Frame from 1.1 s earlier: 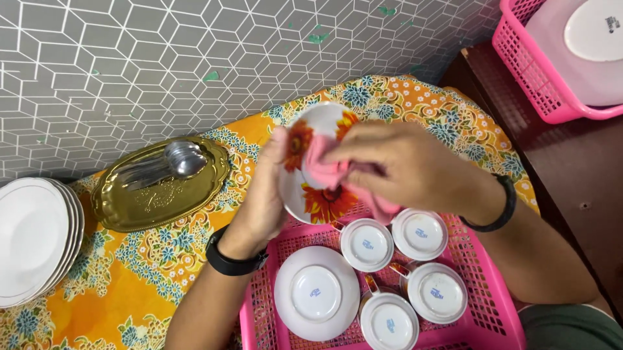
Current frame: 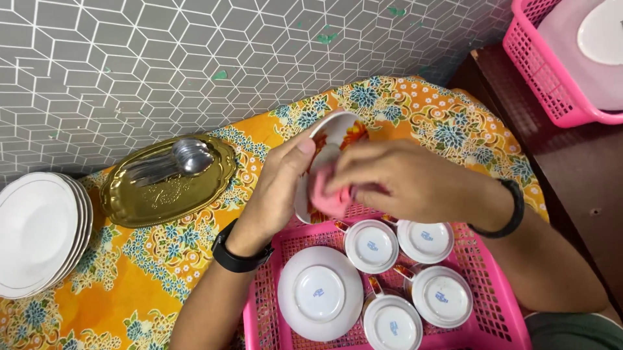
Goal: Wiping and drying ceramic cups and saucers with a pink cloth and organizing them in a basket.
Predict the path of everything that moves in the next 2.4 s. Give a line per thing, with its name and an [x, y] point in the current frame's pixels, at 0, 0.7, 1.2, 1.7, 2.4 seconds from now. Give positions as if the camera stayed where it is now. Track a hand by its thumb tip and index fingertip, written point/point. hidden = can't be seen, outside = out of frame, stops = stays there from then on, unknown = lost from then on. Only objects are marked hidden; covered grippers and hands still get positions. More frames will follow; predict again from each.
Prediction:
white saucer with orange flowers: [334, 167] [332, 174] [311, 159] [304, 144] [201, 199]
pink cloth: [332, 192] [328, 211] [373, 121] [342, 175] [245, 147]
left hand: [303, 144]/[329, 132] [309, 151]/[338, 136] [253, 132]/[302, 118] [248, 124]/[290, 102] [133, 221]/[157, 180]
right hand: [367, 189]/[331, 184] [357, 211]/[328, 207] [356, 178]/[339, 178] [345, 218]/[333, 218] [244, 174]/[219, 136]

